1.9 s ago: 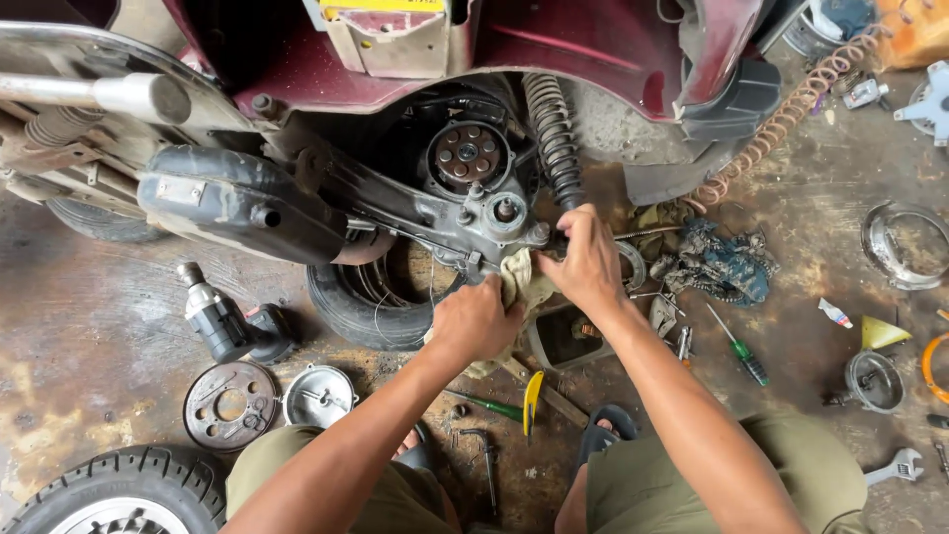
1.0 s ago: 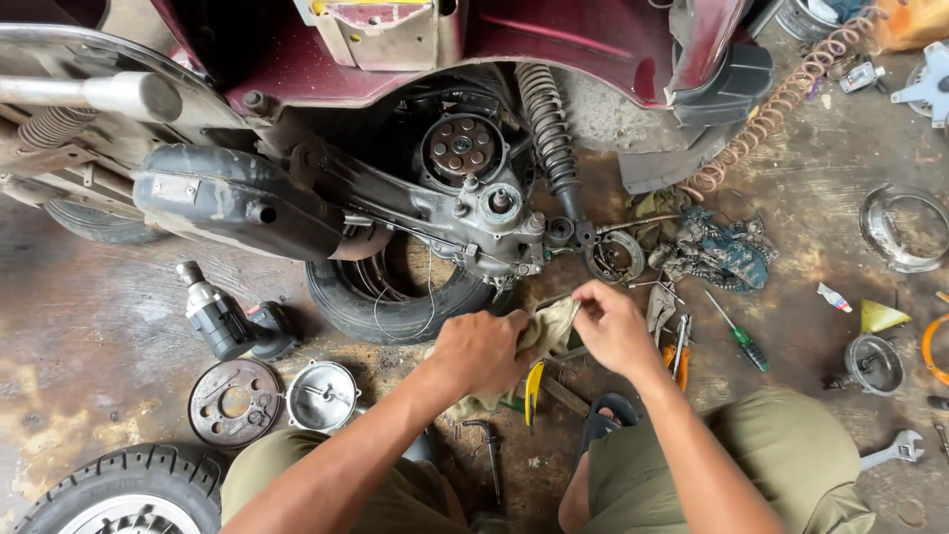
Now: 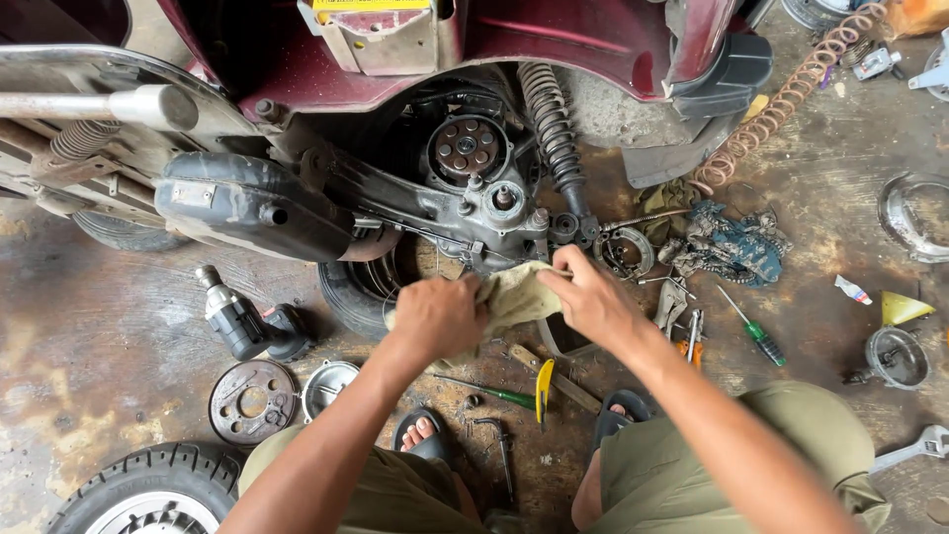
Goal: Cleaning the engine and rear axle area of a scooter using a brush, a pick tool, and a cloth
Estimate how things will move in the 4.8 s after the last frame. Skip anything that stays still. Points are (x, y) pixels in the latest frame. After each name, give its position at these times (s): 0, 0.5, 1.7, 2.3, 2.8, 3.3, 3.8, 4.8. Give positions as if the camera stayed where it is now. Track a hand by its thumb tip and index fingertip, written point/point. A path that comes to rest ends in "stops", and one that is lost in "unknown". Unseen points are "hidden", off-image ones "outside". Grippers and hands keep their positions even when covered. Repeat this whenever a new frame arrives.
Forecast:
beige cleaning cloth: (507, 300) (516, 277) (515, 284) (514, 284) (544, 326) (525, 320) (503, 316) (510, 310)
left hand: (485, 311)/(471, 300) (501, 300)/(485, 295) (496, 280)/(477, 276) (494, 279)/(473, 276) (536, 362)/(532, 350) (518, 347)/(504, 339) (522, 342)/(504, 326) (503, 328)/(490, 322)
right hand: (555, 276)/(543, 281) (551, 253)/(526, 244) (526, 255)/(554, 227) (533, 256)/(548, 227) (557, 313)/(557, 298) (558, 308)/(552, 279) (526, 317)/(522, 332) (521, 316)/(513, 313)

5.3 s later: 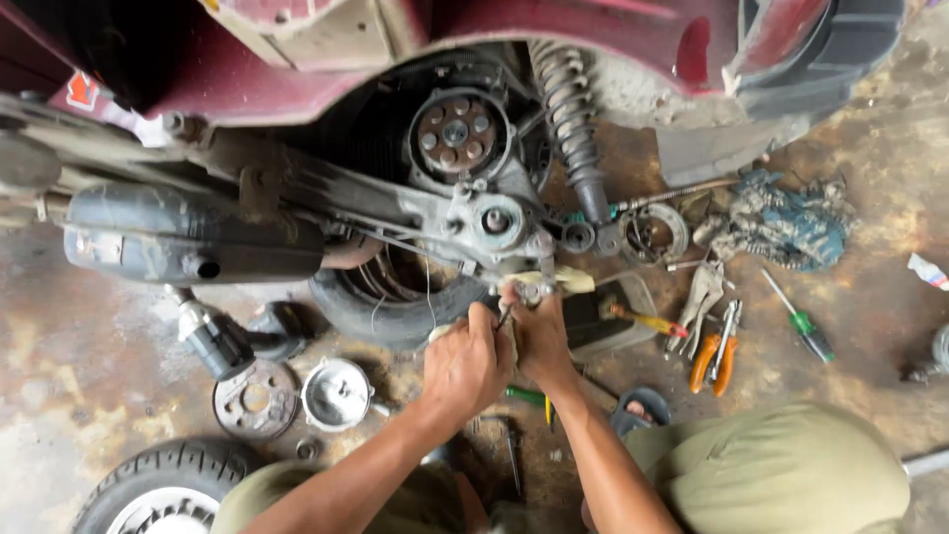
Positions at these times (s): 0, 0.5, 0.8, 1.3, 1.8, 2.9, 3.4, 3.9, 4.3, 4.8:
beige cleaning cloth: (513, 301) (513, 317) (509, 313) (510, 320) (512, 317) (475, 307) (476, 297) (476, 297) (472, 305) (483, 353)
left hand: (504, 334)/(488, 329) (497, 326)/(483, 326) (496, 324)/(479, 318) (500, 327)/(480, 324) (497, 328)/(483, 326) (451, 307)/(442, 307) (455, 306)/(449, 307) (456, 319)/(444, 319) (454, 321)/(440, 322) (464, 362)/(447, 351)
right hand: (511, 298)/(514, 289) (528, 311)/(517, 299) (523, 315)/(526, 328) (533, 316)/(549, 291) (542, 305)/(555, 281) (472, 311)/(488, 284) (491, 306)/(506, 267) (487, 312)/(500, 277) (476, 310)/(489, 272) (498, 358)/(491, 335)

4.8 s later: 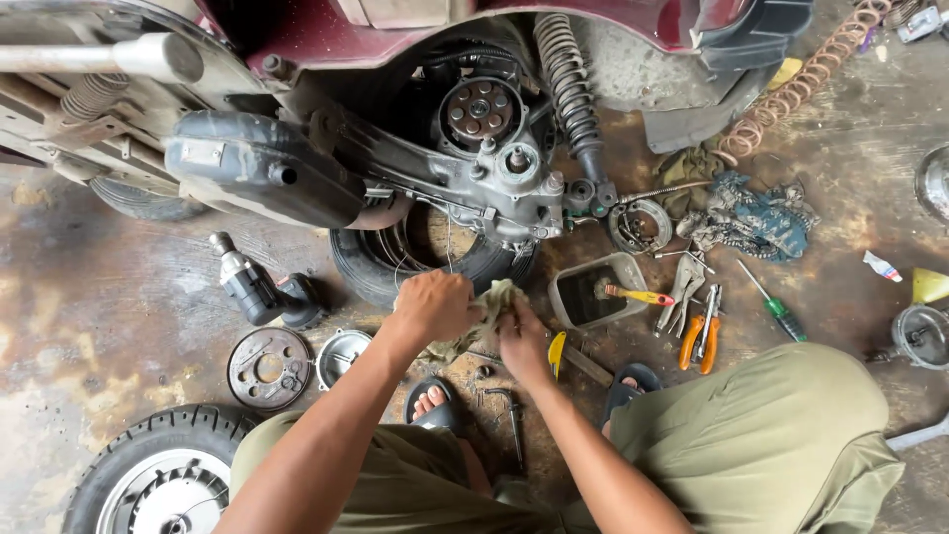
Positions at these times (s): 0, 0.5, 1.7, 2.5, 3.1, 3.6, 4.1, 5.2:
beige cleaning cloth: (489, 311) (497, 325) (527, 335) (505, 318) (501, 296) (497, 286) (491, 282) (450, 251)
left hand: (475, 313)/(458, 309) (495, 330)/(480, 328) (516, 351)/(520, 313) (498, 314)/(479, 296) (499, 294)/(467, 298) (482, 284)/(453, 288) (476, 285)/(445, 281) (448, 266)/(420, 262)
right hand: (501, 318)/(495, 301) (521, 308)/(508, 301) (538, 312)/(533, 302) (540, 326)/(510, 330) (550, 330)/(545, 322) (564, 297)/(563, 291) (568, 269)/(559, 264) (516, 132)/(513, 135)

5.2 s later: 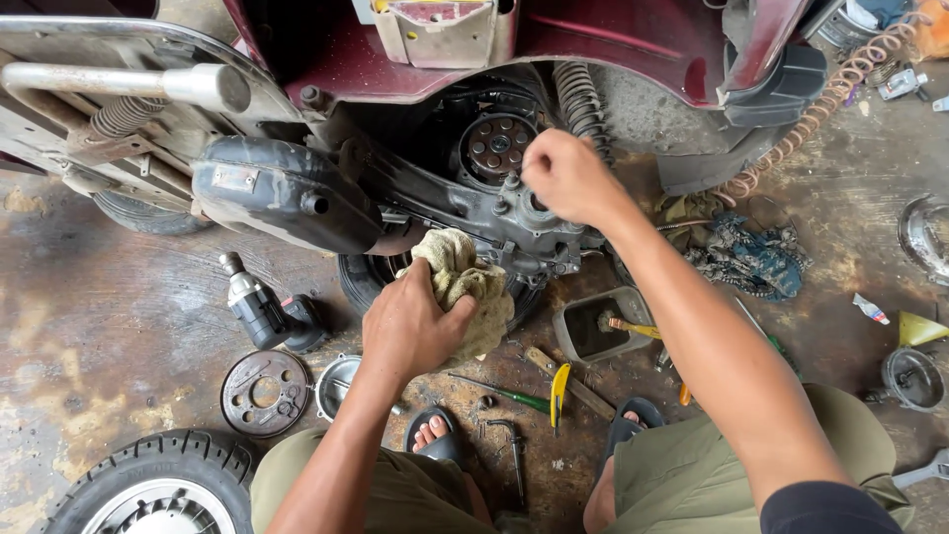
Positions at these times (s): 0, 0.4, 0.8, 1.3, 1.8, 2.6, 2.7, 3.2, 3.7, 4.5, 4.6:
beige cleaning cloth: (467, 289) (472, 278) (464, 257) (462, 252) (467, 254) (460, 249) (457, 251) (461, 252) (462, 252) (461, 267) (463, 267)
left hand: (466, 306)/(435, 298) (472, 291)/(439, 284) (469, 275)/(438, 268) (466, 270)/(437, 265) (473, 271)/(441, 265) (469, 268)/(437, 261) (468, 269)/(438, 261) (474, 272)/(443, 264) (472, 273)/(443, 266) (466, 280)/(431, 274) (467, 279)/(433, 275)
right hand: (531, 173)/(528, 175) (505, 202)/(505, 196) (498, 208)/(508, 207) (500, 208)/(510, 211) (506, 201)/(511, 205) (515, 204)/(522, 212) (513, 204)/(519, 209) (514, 201)/(524, 209) (511, 203)/(523, 208) (552, 260)/(553, 279) (548, 325)/(553, 340)

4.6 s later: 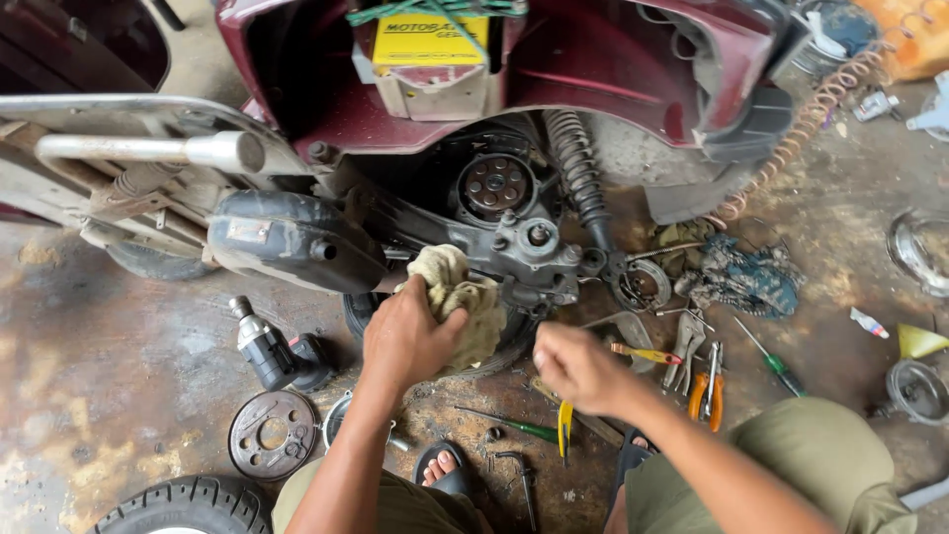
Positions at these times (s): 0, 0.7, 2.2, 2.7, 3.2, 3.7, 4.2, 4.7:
beige cleaning cloth: (460, 301) (509, 386) (546, 372) (544, 351) (539, 341) (535, 341) (533, 344) (531, 358)
left hand: (463, 313)/(431, 310) (524, 363)/(478, 366) (556, 377)/(513, 367) (556, 360)/(510, 360) (562, 349)/(513, 356) (564, 349)/(526, 359) (553, 354)/(524, 371) (549, 368)/(504, 374)
right hand: (544, 353)/(550, 367) (537, 396)/(526, 373) (593, 333)/(571, 339) (580, 309)/(581, 295) (561, 286)/(573, 282) (550, 292)/(562, 295) (547, 295)/(558, 299) (559, 319)/(561, 309)

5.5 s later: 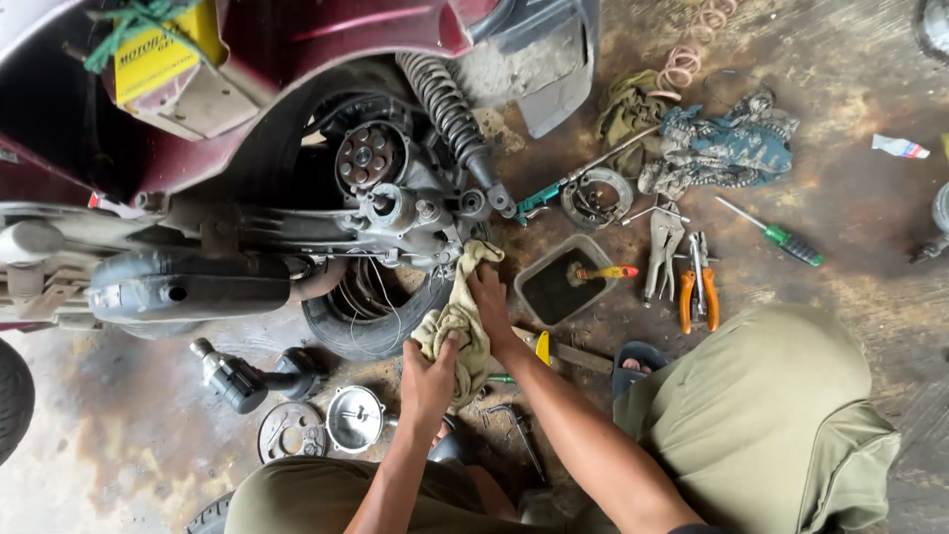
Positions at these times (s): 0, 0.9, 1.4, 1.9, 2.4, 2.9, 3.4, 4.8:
beige cleaning cloth: (460, 320) (462, 307) (465, 296) (470, 291) stops
left hand: (460, 329)/(437, 350) (452, 315)/(437, 343) (456, 309)/(447, 333) (466, 304)/(427, 322) (462, 306)/(449, 334) (465, 320)/(456, 319) stops
right hand: (457, 272)/(476, 255) (466, 272)/(481, 239) (481, 241)/(493, 215) (503, 233)/(499, 211) (500, 226)/(491, 235) (503, 252)/(497, 250) (482, 235)/(476, 208) (493, 242)/(478, 229)

